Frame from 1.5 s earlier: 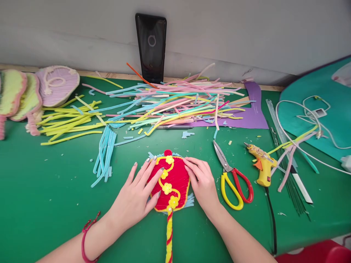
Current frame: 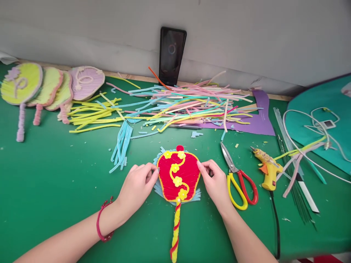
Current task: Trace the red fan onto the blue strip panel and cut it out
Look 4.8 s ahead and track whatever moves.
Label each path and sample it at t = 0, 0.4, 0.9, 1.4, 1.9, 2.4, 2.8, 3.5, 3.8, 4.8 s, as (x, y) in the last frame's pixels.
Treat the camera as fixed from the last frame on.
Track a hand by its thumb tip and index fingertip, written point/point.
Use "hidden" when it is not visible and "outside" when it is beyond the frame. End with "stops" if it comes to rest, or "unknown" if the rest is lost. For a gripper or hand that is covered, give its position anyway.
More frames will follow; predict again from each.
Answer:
left hand: (157, 170)/(155, 177) (157, 169)/(155, 175) (157, 170)/(156, 176) (169, 189)/(176, 176) (174, 197)/(180, 173) (176, 196)/(179, 172) (178, 197)/(179, 174) (178, 196)/(179, 174) (181, 190)/(187, 169) (187, 187)/(193, 171)
right hand: (198, 163)/(200, 172) (197, 162)/(199, 171) (198, 161)/(199, 171) (198, 161)/(200, 166) (187, 173)/(185, 154) (189, 173)/(189, 154) (185, 176)/(188, 155) (191, 174)/(192, 154) (193, 174)/(191, 155) (204, 174)/(197, 160)

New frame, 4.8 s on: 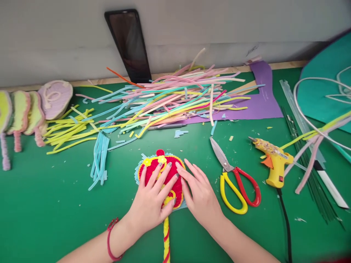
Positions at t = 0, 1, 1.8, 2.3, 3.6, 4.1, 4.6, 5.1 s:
right hand: (187, 182)/(176, 167) (182, 182)/(175, 170) (181, 182)/(177, 165) (183, 177)/(182, 158) (179, 177)/(170, 167) (181, 174)/(172, 163) (190, 177)/(180, 163) (200, 182)/(183, 164)

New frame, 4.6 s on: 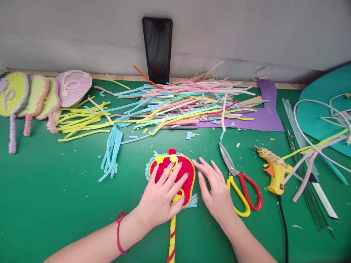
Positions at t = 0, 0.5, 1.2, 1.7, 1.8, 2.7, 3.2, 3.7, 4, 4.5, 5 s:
red fan with yellow flowers and twisted handle: (172, 183) (173, 182) (174, 182) (179, 189) (179, 190) (172, 185) (172, 184) (171, 185) (171, 184) (171, 186) (174, 191)
left hand: (183, 197)/(188, 176) (180, 195)/(188, 176) (178, 194)/(187, 176) (173, 186)/(177, 169) (178, 193)/(180, 172) (148, 181)/(153, 166) (151, 182)/(154, 166) (150, 182)/(154, 165) (150, 181)/(154, 165) (148, 180)/(154, 165) (160, 194)/(162, 174)
right hand: (201, 176)/(193, 162) (210, 182)/(196, 164) (213, 187)/(198, 168) (203, 175)/(199, 172) (201, 175)/(198, 171) (192, 176)/(190, 159) (191, 173)/(188, 159) (191, 175)/(189, 161) (190, 176)/(189, 161) (191, 176)/(189, 164) (198, 173)/(199, 174)

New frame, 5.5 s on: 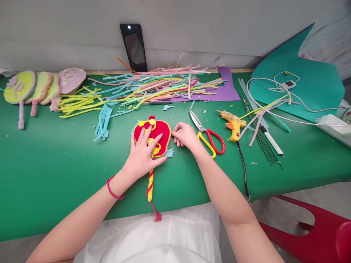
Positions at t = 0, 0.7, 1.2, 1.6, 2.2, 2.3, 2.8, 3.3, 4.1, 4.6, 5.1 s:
left hand: (164, 156)/(162, 135) (161, 154)/(162, 137) (160, 154)/(162, 137) (160, 154)/(162, 138) (160, 154)/(161, 137) (160, 154)/(161, 138) (159, 154)/(161, 137) (159, 154)/(161, 137) (147, 140)/(152, 129) (116, 133)/(124, 125) (150, 152)/(149, 135)
right hand: (172, 134)/(175, 132) (171, 133)/(175, 132) (172, 134)/(175, 132) (171, 130)/(175, 132) (170, 129)/(173, 132) (172, 131)/(173, 133) (173, 131)/(170, 128) (172, 133)/(169, 127) (171, 128)/(167, 127) (160, 137)/(161, 124) (159, 139)/(159, 125)

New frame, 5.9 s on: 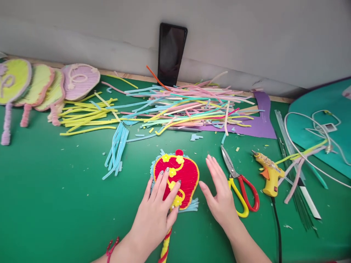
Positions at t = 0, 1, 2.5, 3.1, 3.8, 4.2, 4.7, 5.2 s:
gray pen: (188, 129) (188, 129) (188, 129) (191, 129) (215, 180) (212, 177) stops
left hand: (176, 203)/(181, 183) (173, 203)/(180, 182) (173, 202)/(182, 184) (172, 203)/(179, 181) (150, 187)/(155, 165) (185, 219)/(181, 186) (187, 222)/(180, 186) (145, 187)/(150, 166)
right hand: (199, 183)/(205, 160) (189, 188)/(193, 163) (200, 163)/(192, 153) (204, 135)/(199, 130) (208, 181)/(206, 173) (202, 175)/(202, 169) (200, 176)/(202, 169) (197, 175)/(201, 171)

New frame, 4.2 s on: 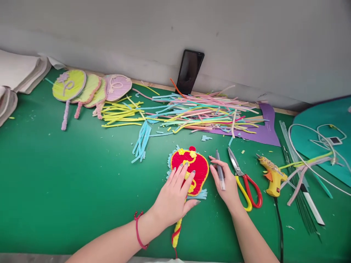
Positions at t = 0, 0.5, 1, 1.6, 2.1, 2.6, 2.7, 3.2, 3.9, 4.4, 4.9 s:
gray pen: (220, 171) (220, 171) (220, 171) (218, 170) (218, 170) (217, 162) (215, 161) (215, 162) (242, 193) (235, 206) (228, 205)
left hand: (196, 200)/(193, 174) (198, 201)/(193, 174) (165, 170)/(170, 155) (182, 181)/(187, 167) (186, 193)/(191, 172) (184, 187)/(190, 172) (184, 187)/(191, 172) (189, 181)/(194, 168) (195, 189)/(205, 176) (193, 187)/(203, 175) (191, 185)/(203, 174)
right hand: (212, 168)/(211, 163) (210, 169)/(211, 163) (207, 167)/(211, 165) (209, 165)/(210, 164) (210, 166)/(210, 164) (209, 159)/(209, 159) (208, 159)/(208, 158) (208, 159)/(208, 157) (238, 183)/(226, 178) (230, 193)/(227, 191) (225, 195)/(227, 197)

